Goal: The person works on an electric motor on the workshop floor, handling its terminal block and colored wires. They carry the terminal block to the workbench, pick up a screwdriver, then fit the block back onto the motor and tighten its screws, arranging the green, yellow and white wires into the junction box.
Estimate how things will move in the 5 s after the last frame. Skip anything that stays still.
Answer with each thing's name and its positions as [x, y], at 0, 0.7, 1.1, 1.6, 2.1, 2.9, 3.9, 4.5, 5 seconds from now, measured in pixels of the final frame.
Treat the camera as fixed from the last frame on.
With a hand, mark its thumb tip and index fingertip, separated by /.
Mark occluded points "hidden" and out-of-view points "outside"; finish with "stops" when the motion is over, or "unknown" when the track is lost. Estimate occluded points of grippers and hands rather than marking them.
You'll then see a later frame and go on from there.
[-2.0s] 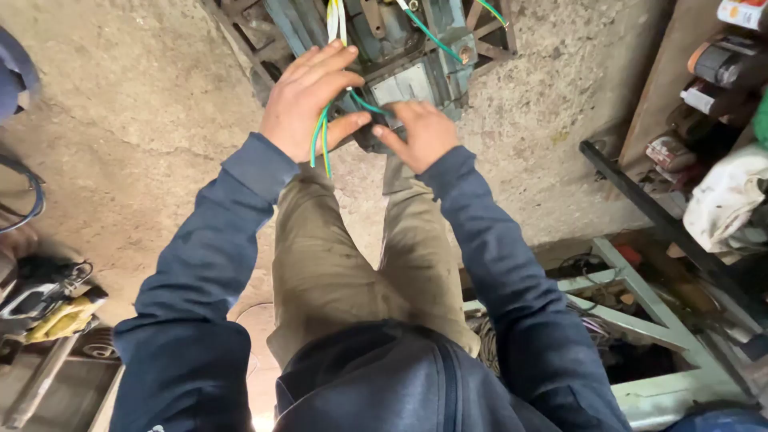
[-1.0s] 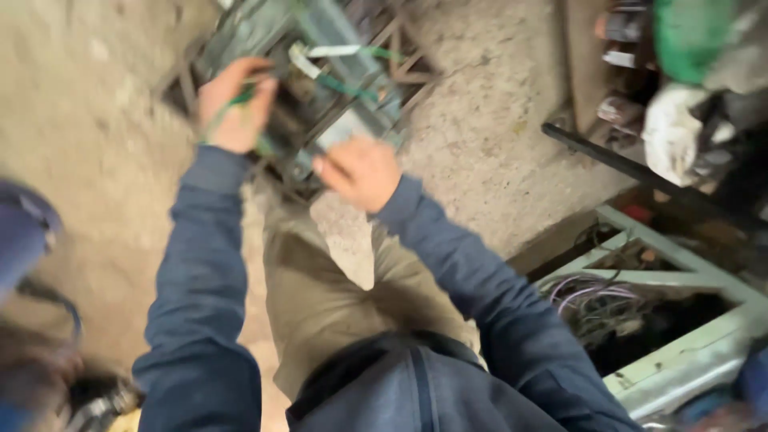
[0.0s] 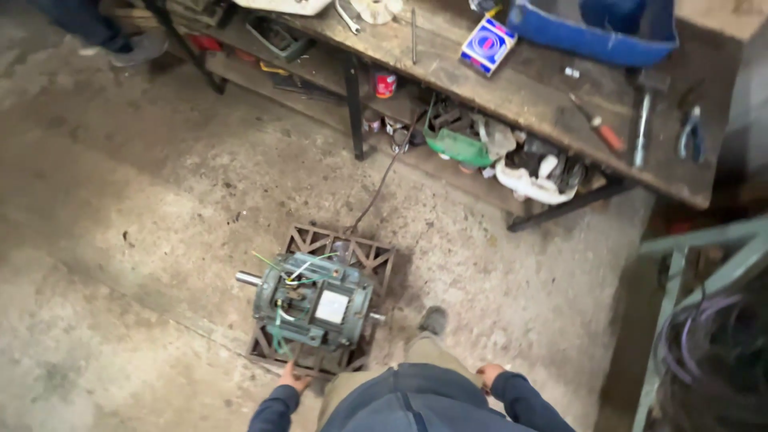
white plastic tray of nuts and washers: [283, 5] [283, 5] [283, 5] [283, 5] [283, 5] outside outside outside outside
left hand: [320, 366]/[301, 344] [388, 340]/[385, 333] [320, 387]/[316, 389] [432, 250]/[423, 246] [342, 290]/[341, 292] [336, 185]/[335, 191] [340, 176]/[337, 181] [344, 213]/[343, 218] [362, 177]/[356, 180]
right hand: [475, 376]/[473, 371] [458, 282]/[458, 279] [461, 229]/[463, 225] [442, 153]/[440, 151] [396, 71]/[397, 67] outside outside outside unknown

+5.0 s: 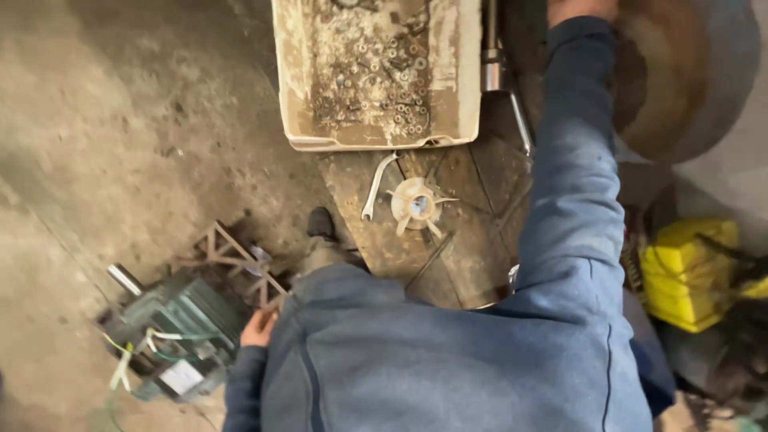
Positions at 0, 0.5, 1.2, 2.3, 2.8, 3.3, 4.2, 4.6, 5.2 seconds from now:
black terminal block with studs: hidden hidden [265, 254] [273, 265] [278, 278] [275, 267] [315, 262] stops
left hand: [276, 308]/[273, 298] [245, 303]/[242, 296] [257, 284]/[258, 245] [278, 292]/[262, 243] [287, 309]/[273, 257] [287, 297]/[269, 249] [326, 300]/[301, 248] stops

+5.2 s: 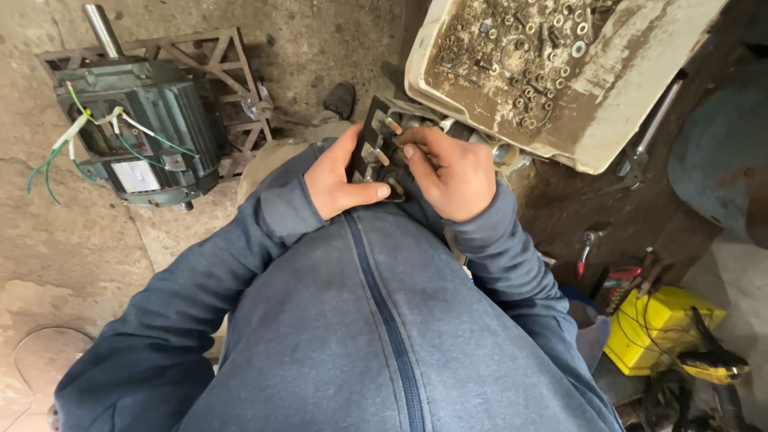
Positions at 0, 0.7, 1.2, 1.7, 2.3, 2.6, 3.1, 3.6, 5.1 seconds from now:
black terminal block with studs: [386, 149] [383, 146] [381, 146] [386, 149] [383, 154] [387, 149] [378, 140] [381, 137] [378, 131]
left hand: [385, 191]/[378, 123] [386, 190]/[380, 123] [385, 191]/[383, 125] [388, 195]/[389, 131] [387, 198]/[384, 130] [380, 190]/[382, 120] [371, 180]/[376, 116] [375, 181]/[374, 109] [378, 187]/[362, 110]
right hand: [410, 147]/[405, 137] [412, 144]/[411, 134] [407, 144]/[408, 134] [414, 142]/[417, 134] [405, 144]/[414, 134] [480, 115]/[492, 104] [538, 85]/[558, 68] [547, 95]/[567, 78] [385, 169]/[398, 167]

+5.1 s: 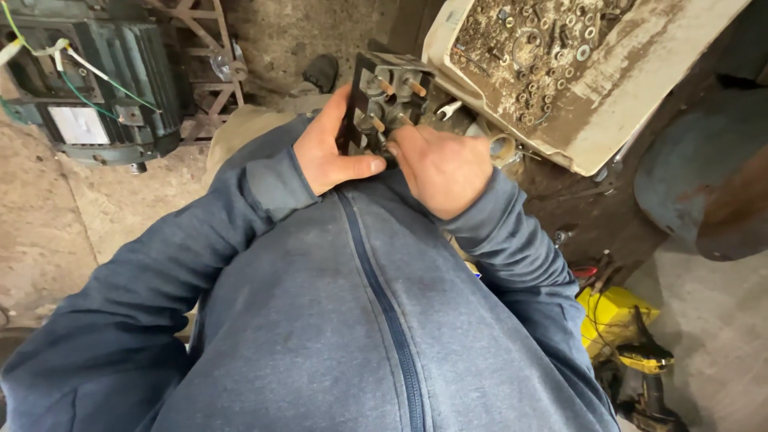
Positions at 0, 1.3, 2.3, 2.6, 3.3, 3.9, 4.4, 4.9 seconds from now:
black terminal block with studs: [386, 106] [318, 164] [310, 243] [361, 258] [375, 283] [382, 332] [279, 288] [75, 232]
red-handled screwdriver: hidden hidden hidden [381, 366] [381, 366] [386, 363] [353, 333] [111, 204]
left hand: [381, 166]/[371, 81] [294, 204]/[317, 128] [280, 259]/[310, 233] [338, 267]/[365, 246] [356, 294]/[380, 273] [366, 349]/[394, 313] [258, 314]/[276, 261] [79, 258]/[51, 203]
right hand: [393, 146]/[407, 146] [344, 178]/[363, 137] [432, 394]/[457, 385] outside [415, 420]/[416, 419] [365, 376]/[372, 375] [344, 359]/[342, 332] [101, 232]/[118, 216]

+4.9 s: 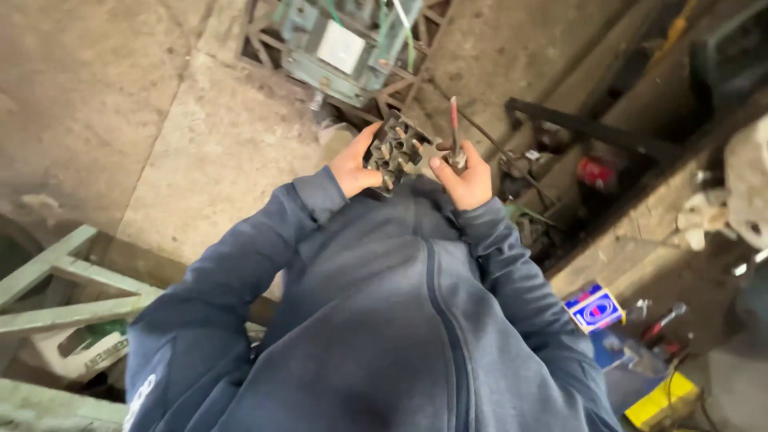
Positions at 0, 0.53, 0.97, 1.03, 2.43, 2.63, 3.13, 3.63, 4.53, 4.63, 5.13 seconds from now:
black terminal block with studs: [395, 150] [377, 56] [344, 30] [340, 28] [350, 36] [347, 34] [347, 38] [344, 41] [356, 43] stops
red-handled screwdriver: [456, 142] outside outside outside outside outside [386, 46] [394, 42] outside outside outside
left hand: [386, 173]/[388, 118] [376, 72]/[361, 40] [342, 55]/[324, 13] [335, 51]/[316, 8] [341, 55]/[327, 21] [344, 56]/[328, 22] [343, 62]/[326, 25] [336, 63]/[327, 26] [346, 67]/[341, 28] stops
right hand: [435, 160]/[445, 153] [398, 12]/[398, 0] [395, 7]/outside [403, 4]/outside outside outside [401, 53]/[386, 6] [406, 51]/[397, 10] [388, 5]/outside [388, 3]/outside outside

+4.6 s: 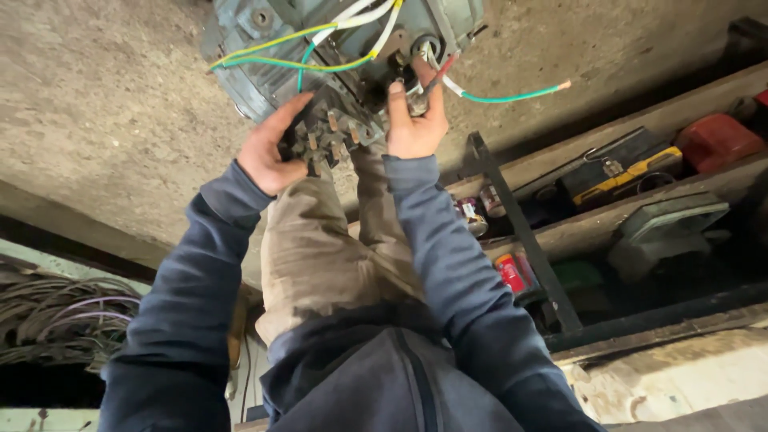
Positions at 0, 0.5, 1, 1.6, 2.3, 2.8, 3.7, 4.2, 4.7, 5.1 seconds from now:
black terminal block with studs: [326, 130] [322, 131] [315, 125] [322, 150] [331, 156] [328, 146] [384, 166] [395, 141] [426, 91] [442, 78]
red-handled screwdriver: [430, 86] [401, 78] [408, 84] [399, 45] [403, 57] [407, 55] [456, 150] [430, 125] [493, 92] [488, 86]
left hand: [301, 162]/[311, 95] [295, 161]/[304, 96] [291, 155]/[297, 86] [301, 182]/[317, 115] [310, 188]/[330, 121] [304, 179]/[322, 111] [357, 188]/[379, 135] [363, 176]/[378, 109] [351, 86]/[356, 68] [386, 73]/[369, 28]
right hand: [399, 86]/[419, 67] [391, 62]/[403, 52] [384, 84]/[398, 65] [383, 69]/[411, 43] [387, 67]/[400, 64] [386, 67]/[400, 64] [437, 181]/[441, 159] [406, 161]/[425, 119] [461, 86]/[472, 62] [474, 73]/[471, 54]

